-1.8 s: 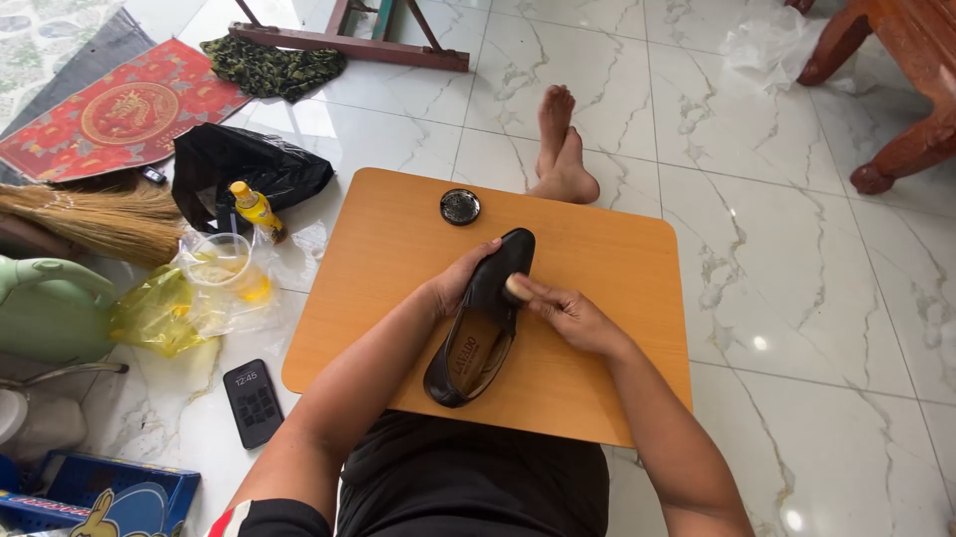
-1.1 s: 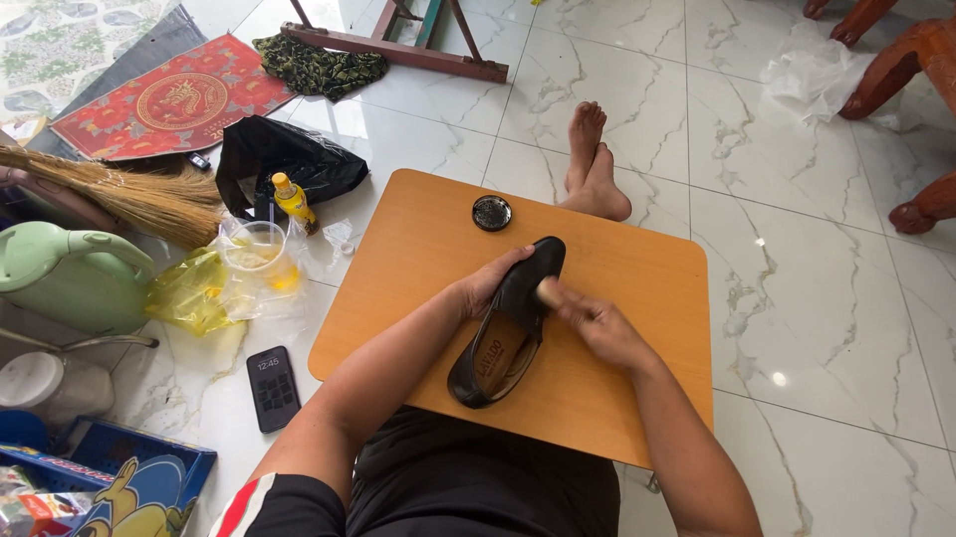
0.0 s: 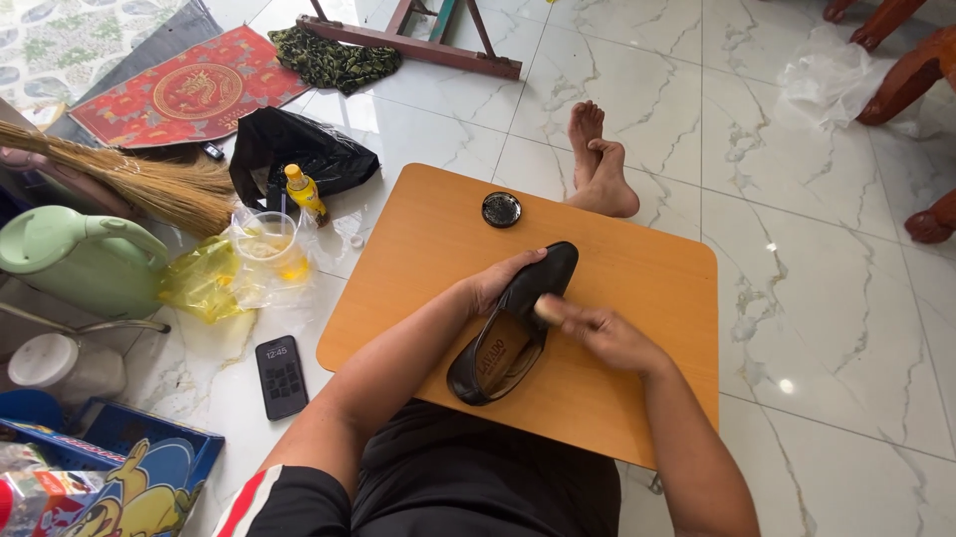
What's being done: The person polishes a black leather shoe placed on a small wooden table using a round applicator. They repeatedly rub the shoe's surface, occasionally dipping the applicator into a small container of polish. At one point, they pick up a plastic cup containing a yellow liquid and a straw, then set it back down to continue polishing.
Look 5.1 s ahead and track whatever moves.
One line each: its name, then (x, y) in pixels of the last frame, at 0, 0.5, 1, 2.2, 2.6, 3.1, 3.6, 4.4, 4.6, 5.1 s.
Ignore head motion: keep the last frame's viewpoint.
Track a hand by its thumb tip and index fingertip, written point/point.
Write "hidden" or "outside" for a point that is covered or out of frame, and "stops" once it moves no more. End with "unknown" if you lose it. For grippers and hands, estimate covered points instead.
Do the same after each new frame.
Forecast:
round wooden applicator brush: (551, 310) (552, 306) (558, 298) (547, 316) (560, 294) (546, 301) (561, 283) (554, 296) (564, 282) (546, 305)
right hand: (563, 328)/(547, 304) (562, 325)/(547, 304) (572, 317)/(556, 293) (558, 336)/(541, 309) (572, 313)/(557, 287) (556, 319)/(542, 289) (570, 304)/(558, 279) (562, 319)/(548, 290) (572, 306)/(563, 276) (560, 323)/(545, 294)

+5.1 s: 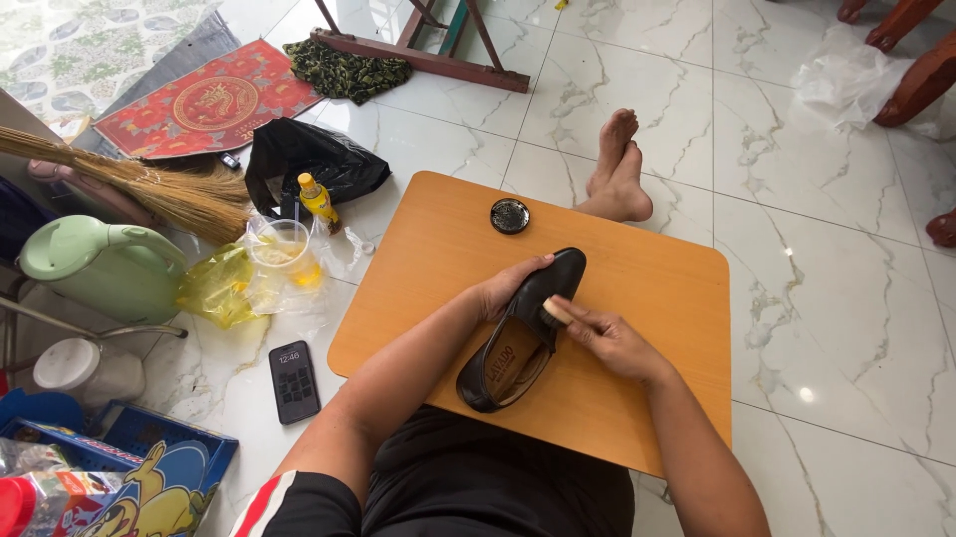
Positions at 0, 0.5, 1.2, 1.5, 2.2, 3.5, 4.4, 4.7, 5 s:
black leather shoe: (523, 328) (522, 329) (529, 327) (531, 326) (525, 334) (543, 340) (534, 343) stops
round wooden applicator brush: (556, 312) (558, 290) (555, 309) (561, 292) (551, 304) (567, 301) (594, 282) (592, 281) (586, 295)
left hand: (547, 256)/(555, 283) (547, 257)/(555, 285) (555, 252)/(562, 283) (553, 251)/(564, 284) (547, 251)/(560, 284) (556, 264)/(579, 244) (559, 267)/(582, 269) stops
right hand: (570, 330)/(555, 301) (558, 310)/(550, 284) (561, 332)/(553, 300) (569, 312)/(564, 310) (553, 323)/(545, 305) (571, 322)/(561, 297) (595, 286)/(603, 281) (595, 287)/(602, 284) (593, 293)/(599, 288)

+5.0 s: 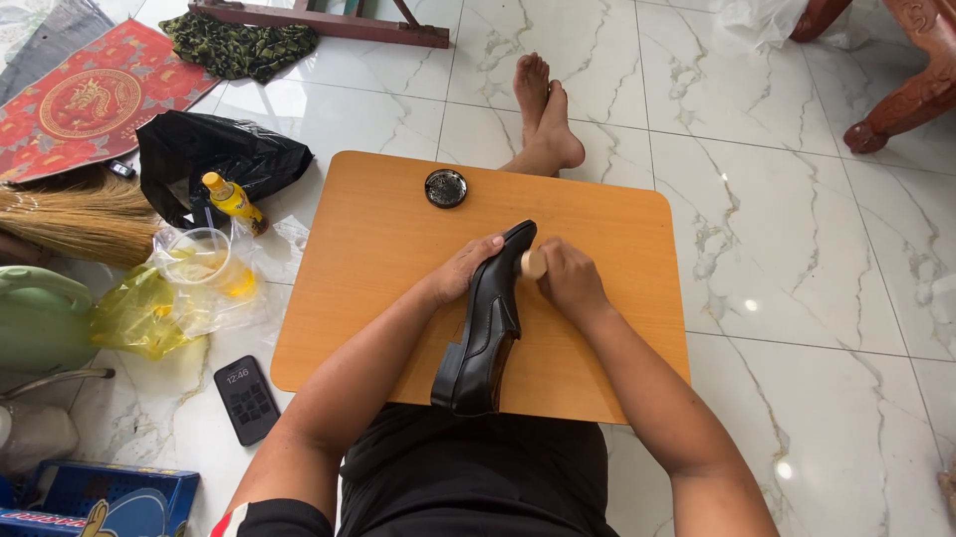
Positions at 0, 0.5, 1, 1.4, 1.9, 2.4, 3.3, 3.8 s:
black leather shoe: (487, 318) (488, 316) (484, 331) (491, 329) (469, 312) (477, 323) (470, 314) (476, 307)
round wooden applicator brush: (533, 264) (529, 278) (526, 294) (537, 279) (536, 283) (544, 272) (520, 247) (519, 250)
left hand: (499, 235)/(524, 235) (499, 237)/(517, 232) (490, 246)/(509, 244) (499, 240)/(514, 236) (464, 218)/(496, 246) (471, 236)/(504, 253) (489, 246)/(497, 234) (487, 223)/(486, 219)
right hand: (541, 260)/(546, 254) (539, 276)/(542, 267) (525, 287)/(529, 281) (533, 283)/(544, 272) (531, 287)/(542, 276) (533, 274)/(544, 261) (526, 259)/(529, 272) (522, 265)/(526, 270)

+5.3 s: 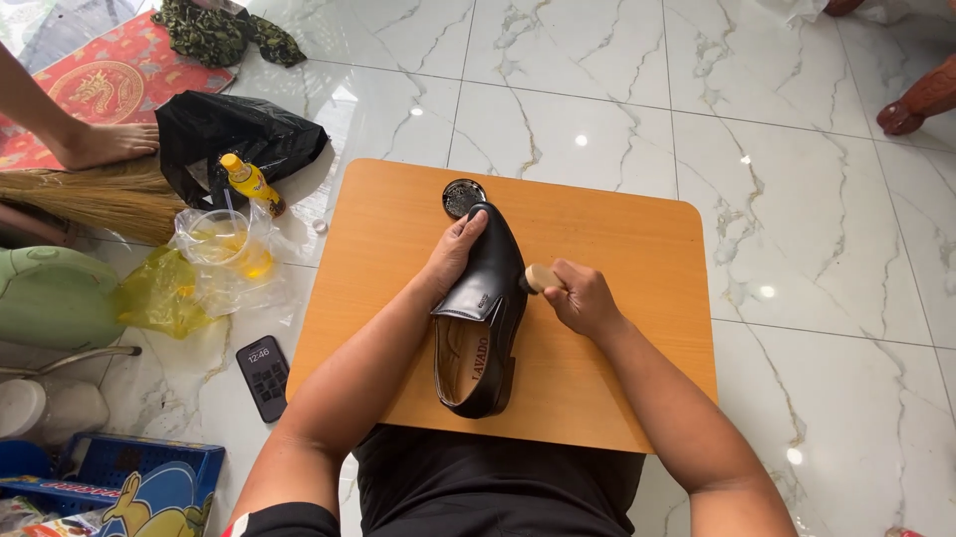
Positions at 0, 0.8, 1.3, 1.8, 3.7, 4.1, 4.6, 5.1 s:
black leather shoe: (482, 310) (485, 308) (483, 316) (481, 321) (498, 339) stops
round wooden applicator brush: (541, 279) (535, 284) (529, 319) (533, 281) (531, 303) (537, 280) (538, 272) (527, 288)
left hand: (484, 213)/(487, 224) (499, 211)/(497, 230) (518, 226)/(503, 243) (518, 232)/(504, 245) unknown
right hand: (543, 293)/(557, 290) (540, 300)/(552, 296) (537, 339)/(548, 321) (537, 303)/(551, 293) (531, 315)/(549, 309) (533, 295)/(557, 295) (531, 284)/(555, 289) (530, 304)/(553, 293)

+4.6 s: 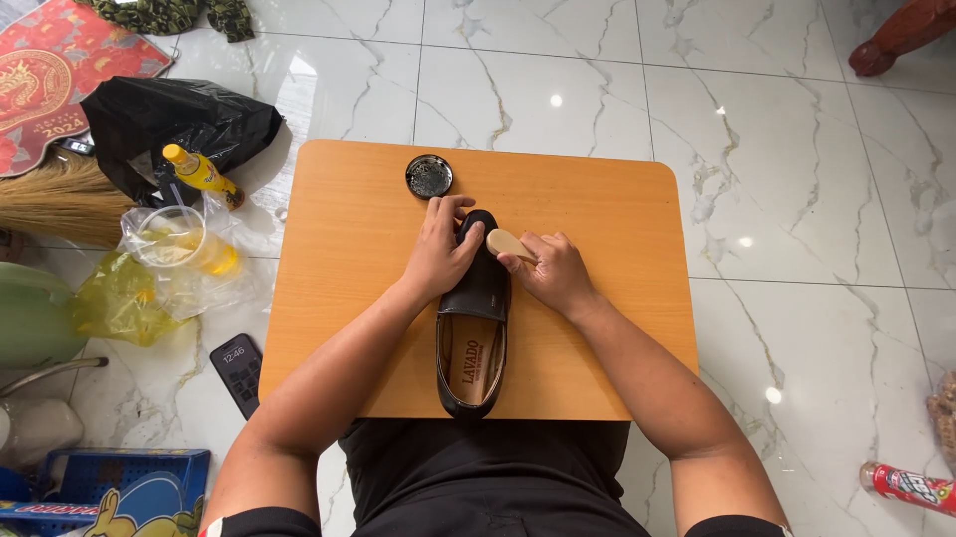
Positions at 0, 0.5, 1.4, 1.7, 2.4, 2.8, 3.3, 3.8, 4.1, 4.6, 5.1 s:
round wooden applicator brush: (506, 245) (497, 262) (496, 273) (494, 296) (495, 298) (494, 297) (498, 290) (503, 259) (495, 306) (503, 274) (502, 252)
left hand: (480, 224)/(473, 205) (478, 219)/(488, 204) (483, 218)/(492, 206) (482, 219)/(493, 206) (481, 220)/(492, 207) (478, 220)/(489, 209) (478, 221)/(489, 209) (478, 220)/(489, 210) (476, 219)/(487, 210) stops
right hand: (500, 258)/(525, 261) (501, 278)/(524, 265) (504, 274)/(525, 277) (499, 291)/(526, 292) (501, 293)/(527, 295) (499, 291)/(528, 294) (501, 284)/(532, 290) (508, 259)/(535, 274) (497, 294)/(530, 301) (509, 266)/(537, 283) (510, 253)/(530, 271)

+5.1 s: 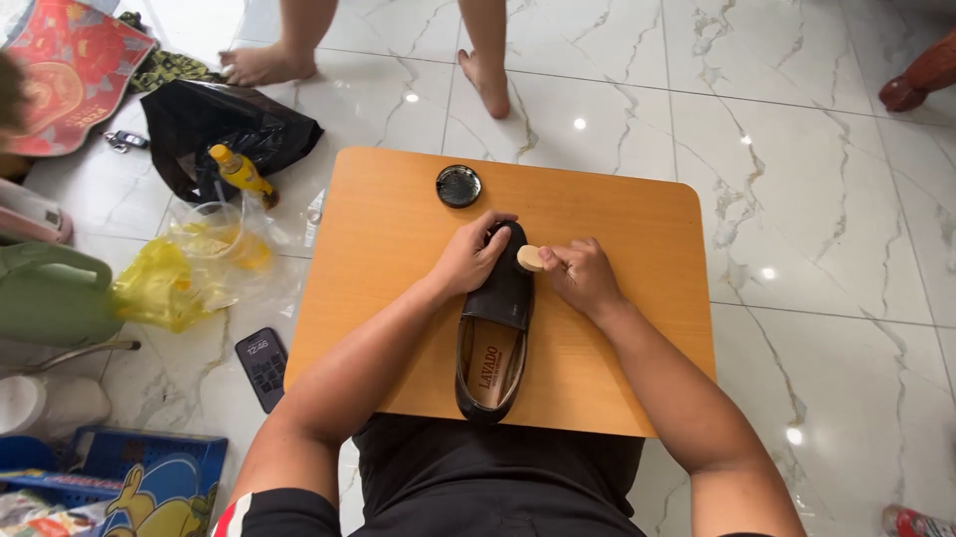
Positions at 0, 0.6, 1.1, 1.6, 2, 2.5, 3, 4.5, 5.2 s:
round wooden applicator brush: (533, 258) (520, 311) (534, 271) (521, 301) (523, 295) (518, 311) (521, 302) (539, 269) (527, 289)
right hand: (541, 259)/(558, 279) (525, 300)/(550, 312) (538, 276)/(561, 291) (530, 292)/(554, 307) (530, 288)/(556, 305) (525, 299)/(553, 312) (528, 293)/(552, 310) (544, 267)/(566, 289) (533, 284)/(555, 300)

